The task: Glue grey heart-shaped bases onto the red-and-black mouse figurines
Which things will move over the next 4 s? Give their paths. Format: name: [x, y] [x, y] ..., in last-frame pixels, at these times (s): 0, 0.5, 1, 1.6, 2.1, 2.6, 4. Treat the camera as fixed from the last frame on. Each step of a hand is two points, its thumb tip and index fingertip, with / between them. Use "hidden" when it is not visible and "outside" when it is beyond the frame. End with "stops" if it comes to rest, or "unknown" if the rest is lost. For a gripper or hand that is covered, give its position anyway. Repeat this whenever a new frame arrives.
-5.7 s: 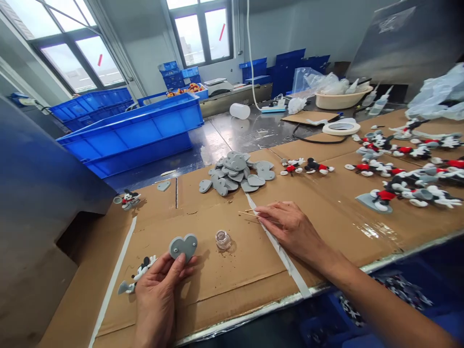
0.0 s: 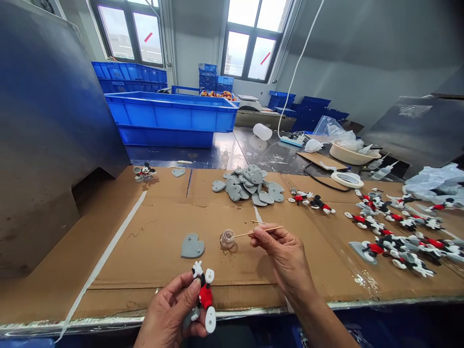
red-and-black mouse figurine: [204, 296] [202, 309] stops
thin wooden glue stick: [257, 232] [243, 272] [239, 272] [239, 272] [257, 236] [255, 234] [248, 290]
left hand: [207, 278]/[203, 278] [204, 285]/[202, 278] stops
right hand: [254, 230]/[256, 231] [238, 269]/[240, 270] [233, 271]/[234, 271] [235, 269]/[238, 271] [249, 234]/[251, 234] [248, 231]/[250, 232] [239, 285]/[237, 290]

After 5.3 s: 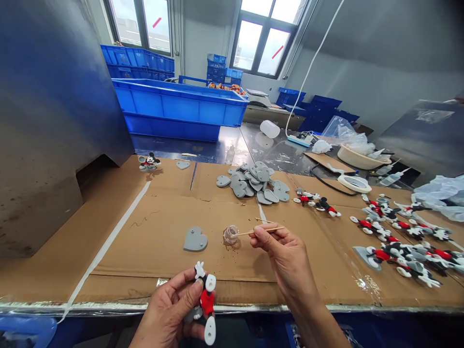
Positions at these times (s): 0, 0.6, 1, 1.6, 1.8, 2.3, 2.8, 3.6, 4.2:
red-and-black mouse figurine: [207, 302] [207, 301] [208, 303] [206, 303] [207, 302] [206, 304] [204, 301] [205, 288] [206, 289]
thin wooden glue stick: [260, 231] [249, 271] [252, 294] [250, 276] [252, 278] [268, 242] [259, 228] [261, 286] [252, 292]
right hand: [255, 228]/[256, 230] [239, 270]/[242, 275] [243, 296]/[237, 301] [243, 275]/[242, 280] [242, 276]/[241, 280] [257, 241]/[258, 243] [253, 225]/[253, 228] [255, 284]/[258, 289] [244, 290]/[246, 295]

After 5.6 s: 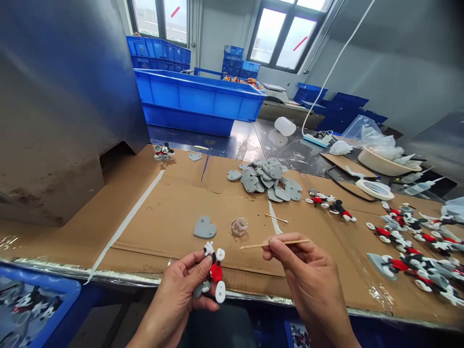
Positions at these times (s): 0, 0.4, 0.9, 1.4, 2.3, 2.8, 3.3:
thin wooden glue stick: [275, 244] [262, 281] [268, 279] [270, 225] [273, 281] [267, 299] [284, 290]
right hand: [270, 241]/[271, 242] [253, 278]/[256, 283] [261, 276]/[263, 280] [263, 221]/[265, 222] [266, 279]/[270, 286] [255, 302]/[255, 304] [271, 283]/[271, 288]

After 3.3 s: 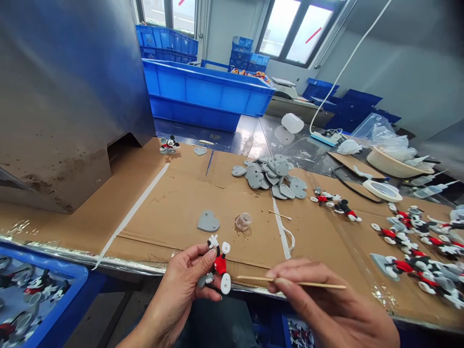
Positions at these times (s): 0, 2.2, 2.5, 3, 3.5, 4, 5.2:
grey heart-shaped base: [208, 222] [208, 222] [208, 222] [208, 222] [208, 222] [208, 222] [200, 228]
red-and-black mouse figurine: [219, 265] [217, 276] [233, 319] [241, 344] outside [246, 335] [295, 276]
thin wooden glue stick: [291, 282] [292, 229] stops
left hand: [223, 249]/[223, 253] [226, 260]/[219, 259] [244, 287]/[236, 289] [257, 307]/[253, 305] [258, 317]/[252, 306] [253, 316]/[244, 304] [203, 233]/[201, 218]
right hand: [276, 276]/[278, 280] [302, 234]/[294, 234] [258, 291]/[240, 266] outside/[250, 311] outside/[271, 311] [252, 317]/[244, 286] [305, 271]/[298, 256]

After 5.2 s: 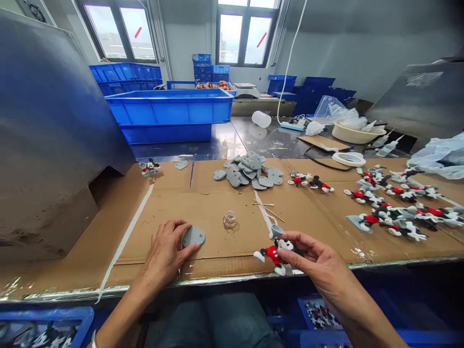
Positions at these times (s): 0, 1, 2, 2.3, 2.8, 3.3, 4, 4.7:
grey heart-shaped base: [193, 237] [223, 214] [227, 209] [227, 210] [227, 209] [214, 205] [223, 211] [225, 208]
red-and-black mouse figurine: [274, 253] [293, 257] [313, 268] [312, 268] [312, 269] [310, 266] stops
left hand: [196, 240]/[192, 227] [214, 219]/[226, 210] [219, 215]/[232, 207] [220, 214]/[232, 207] [221, 214]/[231, 207] [218, 210]/[212, 199] [221, 215]/[225, 206] [225, 212]/[231, 205]
right hand: [277, 247]/[276, 236] [300, 251]/[293, 241] [316, 261]/[307, 249] [317, 261]/[305, 248] [315, 265]/[307, 250] [313, 261]/[305, 248] [308, 260]/[301, 246] [313, 261]/[303, 247]

